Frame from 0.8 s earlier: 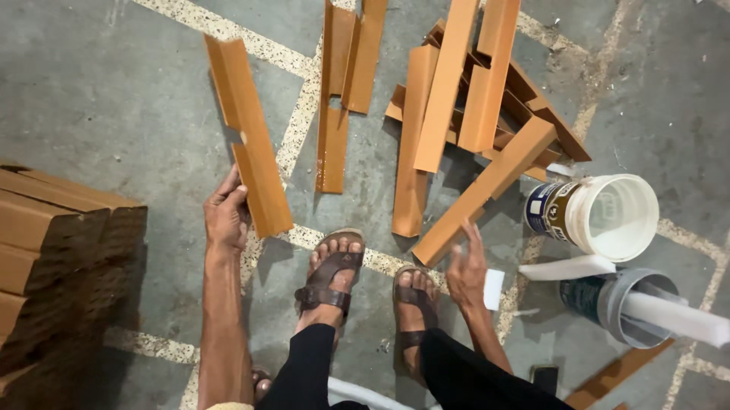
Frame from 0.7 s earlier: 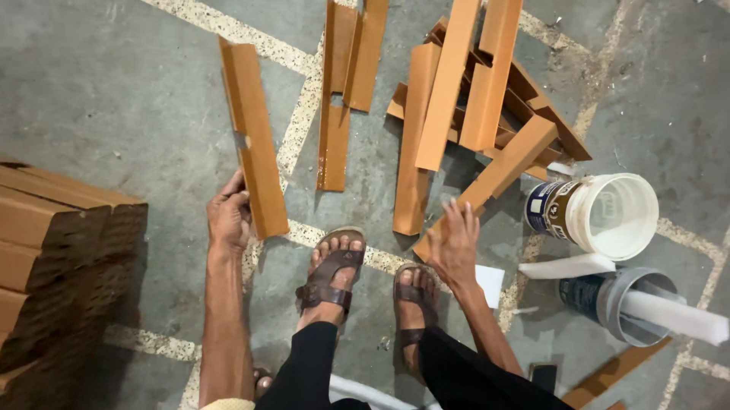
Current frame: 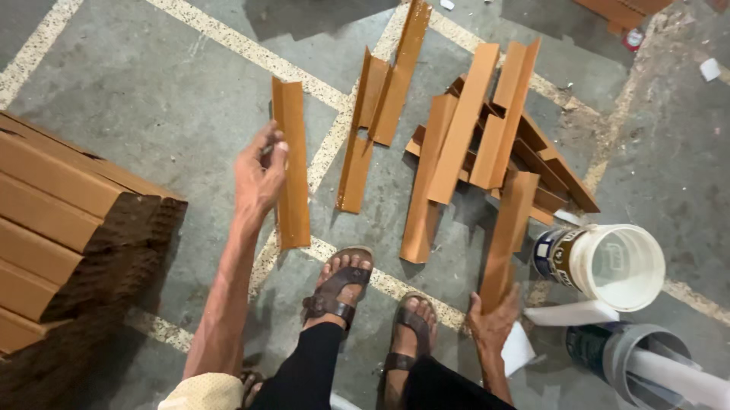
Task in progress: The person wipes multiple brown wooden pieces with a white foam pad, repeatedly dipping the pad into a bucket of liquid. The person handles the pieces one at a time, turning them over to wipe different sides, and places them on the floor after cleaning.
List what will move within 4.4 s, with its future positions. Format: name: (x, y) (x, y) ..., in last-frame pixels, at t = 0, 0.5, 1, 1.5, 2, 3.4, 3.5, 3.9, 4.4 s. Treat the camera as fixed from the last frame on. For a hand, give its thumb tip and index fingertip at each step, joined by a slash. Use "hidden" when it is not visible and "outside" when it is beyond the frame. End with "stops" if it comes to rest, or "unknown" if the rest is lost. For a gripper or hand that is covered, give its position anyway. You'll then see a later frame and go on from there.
long brown angle piece: (508, 239) (527, 179) outside outside outside (468, 302) (455, 261) (502, 361) (520, 300)
stack of nested brown angle pieces: hidden hidden outside outside outside (398, 238) (400, 240) (478, 279) (489, 336)
left hand: (281, 151)/(273, 129) (292, 189)/(286, 171) (292, 214)/(285, 196) (271, 203)/(266, 187) (355, 77)/(317, 40) (387, 321)/(388, 302) (382, 325)/(391, 315) (387, 341)/(413, 327) (354, 284)/(360, 266)
right hand: (475, 298)/(517, 284) (520, 267)/(544, 229) outside outside (472, 55)/outside (447, 287)/(477, 254) (437, 301)/(461, 269) (438, 380)/(496, 327) outside/(537, 388)

